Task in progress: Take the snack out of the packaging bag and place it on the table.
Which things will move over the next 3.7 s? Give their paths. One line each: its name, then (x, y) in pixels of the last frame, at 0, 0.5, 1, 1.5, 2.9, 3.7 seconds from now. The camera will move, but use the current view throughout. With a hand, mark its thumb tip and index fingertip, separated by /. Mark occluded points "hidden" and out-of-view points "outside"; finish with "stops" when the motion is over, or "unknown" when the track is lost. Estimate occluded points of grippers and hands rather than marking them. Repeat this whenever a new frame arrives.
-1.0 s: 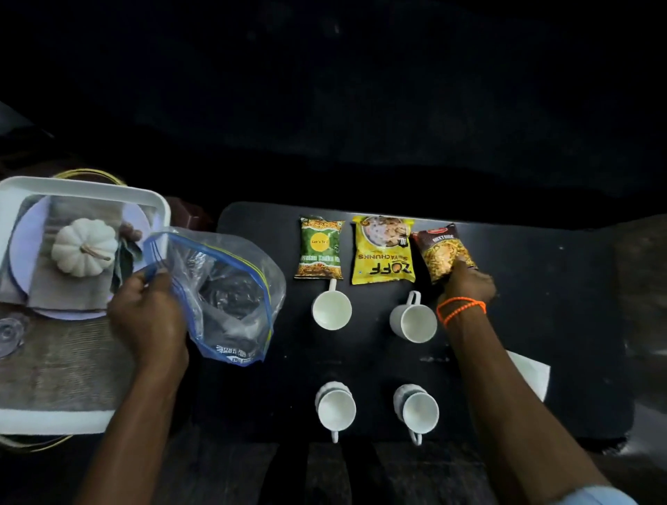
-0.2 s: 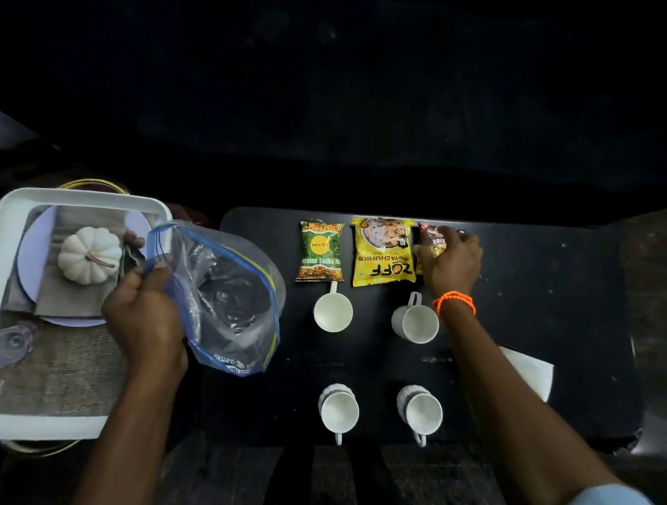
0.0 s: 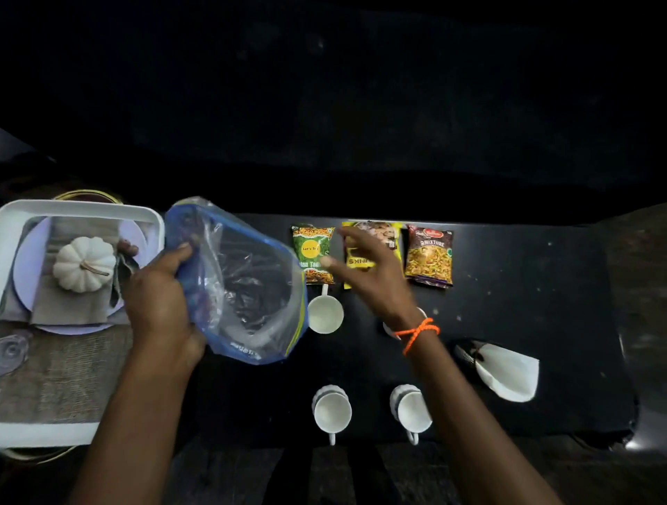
clear zip bag with blue seal: (242, 283) (344, 246) (486, 238) (624, 328) hidden hidden
maroon snack mixture packet: (429, 256) (429, 256) (429, 256) (429, 256) (437, 257) (451, 258)
left hand: (193, 249)/(205, 245) (366, 203)/(373, 209) (489, 239)/(476, 213) (633, 307)/(624, 306) (423, 270)/(425, 239) (325, 260)/(322, 222)
right hand: (324, 261)/(340, 228) (359, 258)/(363, 223) (464, 257)/(478, 278) (604, 343)/(637, 306) (440, 269)/(451, 238) (366, 271)/(365, 233)

